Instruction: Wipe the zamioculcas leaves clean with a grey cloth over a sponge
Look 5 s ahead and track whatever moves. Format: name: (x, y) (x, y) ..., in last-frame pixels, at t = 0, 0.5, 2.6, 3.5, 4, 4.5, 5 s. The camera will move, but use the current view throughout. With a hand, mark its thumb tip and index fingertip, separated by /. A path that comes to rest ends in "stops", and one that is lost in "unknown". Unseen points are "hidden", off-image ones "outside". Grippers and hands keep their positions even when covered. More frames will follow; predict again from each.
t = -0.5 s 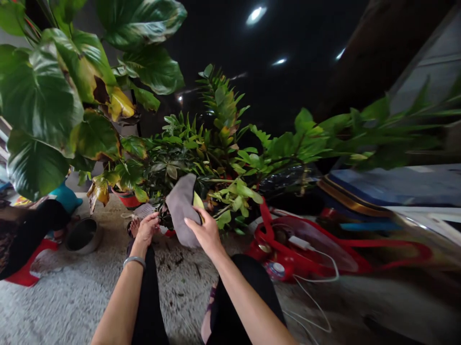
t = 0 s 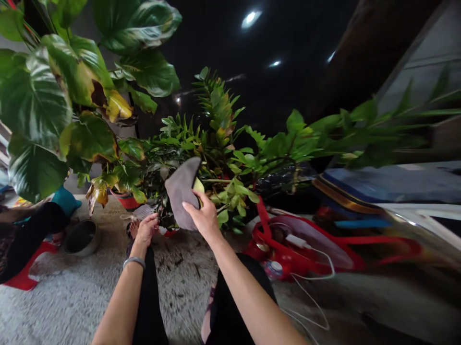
grey cloth over yellow sponge: (184, 194) (170, 177) (149, 164) (169, 220) (155, 221) (145, 203) (156, 232)
right hand: (184, 206)/(188, 195) (174, 200)/(178, 186) (188, 199)/(193, 205) (190, 202)/(195, 208) (191, 203)/(196, 209) (189, 202)/(195, 208) (168, 216)/(167, 218)

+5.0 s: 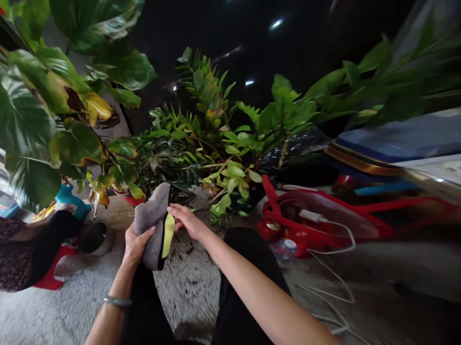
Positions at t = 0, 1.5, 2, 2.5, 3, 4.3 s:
grey cloth over yellow sponge: (155, 226) (127, 194) (150, 204) (150, 204) (166, 212) (147, 170)
left hand: (157, 227)/(151, 223) (134, 203)/(128, 193) (152, 214)/(151, 203) (153, 206)/(151, 198) (168, 214)/(167, 202) (154, 180)/(151, 173)

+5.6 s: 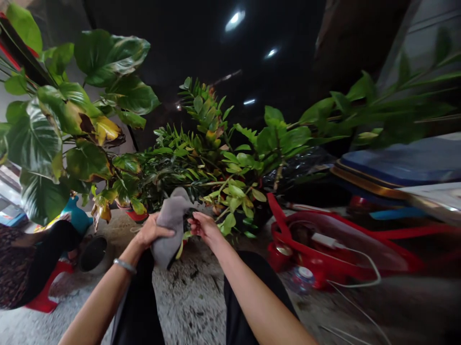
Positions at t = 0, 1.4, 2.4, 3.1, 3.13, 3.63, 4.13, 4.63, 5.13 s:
grey cloth over yellow sponge: (171, 226) (145, 194) (148, 246) (131, 205) (133, 203) (145, 206) (174, 213) (184, 223) (189, 228)
left hand: (175, 233)/(172, 220) (150, 204)/(145, 197) (152, 246)/(147, 237) (139, 209)/(130, 204) (140, 206)/(132, 202) (153, 216)/(144, 208) (169, 229)/(171, 212) (172, 236)/(181, 219) (175, 235)/(186, 223)

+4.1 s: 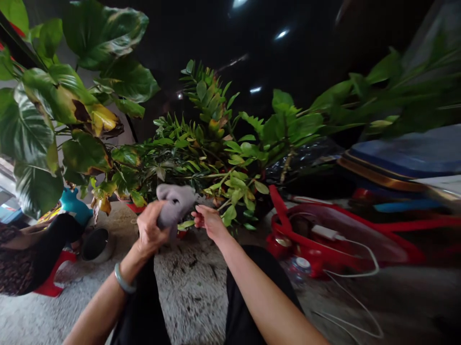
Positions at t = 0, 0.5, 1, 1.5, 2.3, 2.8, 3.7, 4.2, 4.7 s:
grey cloth over yellow sponge: (174, 206) (184, 215) (189, 220) (184, 217) (167, 179) (178, 244) (181, 245) (186, 186) (149, 195)
left hand: (169, 221)/(170, 204) (172, 228)/(180, 212) (175, 227)/(186, 215) (177, 222)/(185, 212) (165, 191)/(164, 175) (176, 252)/(176, 235) (180, 244)/(179, 235) (158, 214)/(158, 215) (157, 218)/(157, 219)
right hand: (193, 207)/(196, 210) (192, 208)/(196, 212) (193, 207)/(196, 211) (191, 206)/(196, 212) (191, 206)/(195, 210) (190, 216)/(192, 222) (173, 255)/(184, 229) (175, 202)/(188, 185) (158, 211)/(149, 192)

